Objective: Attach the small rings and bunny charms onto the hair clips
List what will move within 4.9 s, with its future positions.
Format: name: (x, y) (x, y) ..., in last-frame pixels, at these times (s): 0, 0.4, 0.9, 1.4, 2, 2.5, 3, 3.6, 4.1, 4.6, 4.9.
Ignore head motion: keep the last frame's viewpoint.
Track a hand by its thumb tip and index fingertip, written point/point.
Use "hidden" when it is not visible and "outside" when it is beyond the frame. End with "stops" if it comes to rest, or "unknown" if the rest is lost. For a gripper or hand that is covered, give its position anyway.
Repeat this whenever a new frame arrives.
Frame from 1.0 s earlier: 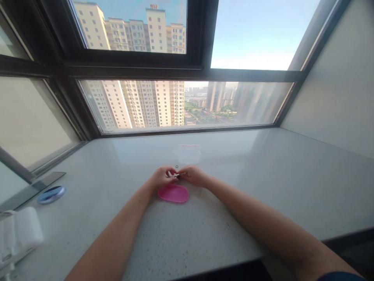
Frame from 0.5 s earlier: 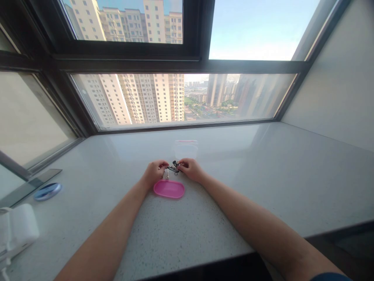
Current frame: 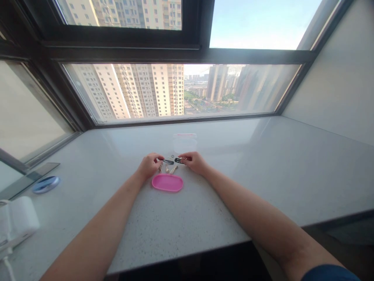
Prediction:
black wire bunny charm: hidden hidden hidden (156, 159) (160, 157) (160, 156) (169, 158) (166, 158) (164, 155) (167, 154) (161, 153)
left hand: (162, 161)/(165, 159) (164, 164)/(160, 163) (157, 167)/(160, 163) (159, 163)/(159, 163) (166, 162)/(165, 162) (166, 160)/(165, 158) (170, 157)/(170, 158) (169, 162)/(171, 157) (167, 158)/(167, 151) (169, 158)/(171, 156) (166, 158)/(167, 152)
right hand: (181, 161)/(178, 158) (182, 160)/(179, 155) (182, 158)/(179, 156) (183, 161)/(181, 159) (180, 161)/(177, 158) (181, 158)/(177, 156) (176, 160)/(174, 159) (174, 163)/(171, 159) (177, 159)/(178, 158) (178, 161)/(177, 153) (182, 159)/(177, 148)

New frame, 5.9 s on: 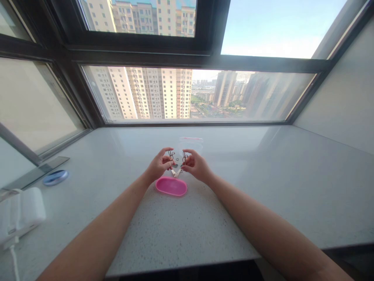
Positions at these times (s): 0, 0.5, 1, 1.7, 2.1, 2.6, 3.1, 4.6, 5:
left hand: (173, 164)/(174, 151) (176, 167)/(175, 151) (178, 169)/(177, 153) (179, 172)/(179, 153) (178, 168)/(179, 154) (178, 168)/(177, 151) (178, 168)/(177, 150) (173, 165)/(175, 161) (169, 163)/(173, 156)
right hand: (183, 168)/(184, 152) (182, 170)/(183, 153) (182, 170)/(182, 154) (182, 170)/(181, 155) (182, 170)/(181, 154) (181, 171)/(182, 154) (182, 170)/(181, 154) (188, 165)/(184, 161) (190, 165)/(184, 157)

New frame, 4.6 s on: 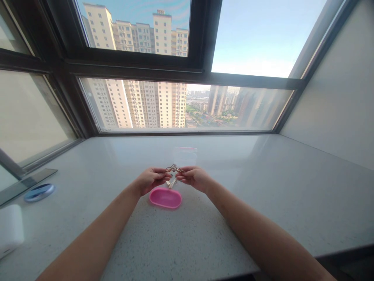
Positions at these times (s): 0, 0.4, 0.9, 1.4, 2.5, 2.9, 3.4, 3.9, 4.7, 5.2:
black wire bunny charm: (171, 169) (170, 168) (169, 169) (169, 166) (158, 167) (160, 168) (165, 164) (171, 164) (162, 164) (163, 167)
black wire bunny charm: (176, 169) (178, 172) (176, 169) (180, 166) (184, 164) (188, 165) (183, 166) (175, 172) (185, 167) (181, 169)
left hand: (167, 176)/(170, 171) (164, 174)/(168, 166) (164, 170)/(166, 168) (169, 172)/(169, 172) (161, 174)/(160, 174) (162, 176)/(161, 176) (168, 173)/(168, 173) (174, 173)/(174, 174) (165, 171)/(165, 170) (166, 175)/(166, 175)
right hand: (183, 175)/(179, 171) (185, 175)/(179, 167) (181, 172)/(180, 170) (180, 172)/(179, 173) (184, 169)/(181, 173) (189, 174)/(186, 171) (184, 175)/(181, 173) (175, 182)/(173, 181) (185, 174)/(184, 173) (179, 178)/(179, 178)

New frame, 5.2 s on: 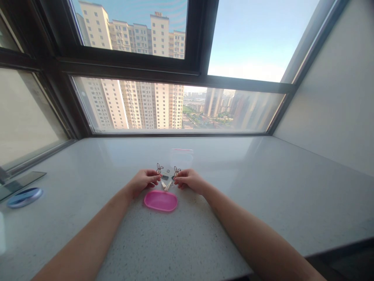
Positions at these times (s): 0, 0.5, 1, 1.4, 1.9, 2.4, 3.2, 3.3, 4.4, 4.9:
black wire bunny charm: (159, 169) (159, 170) (160, 171) (161, 170) (162, 168) (166, 170) (165, 173) stops
left hand: (161, 177)/(162, 178) (161, 179)/(162, 178) (162, 180)/(163, 178) (163, 178)/(163, 179) (166, 176)/(166, 176) (169, 177)/(169, 178) (166, 183)/(165, 181) stops

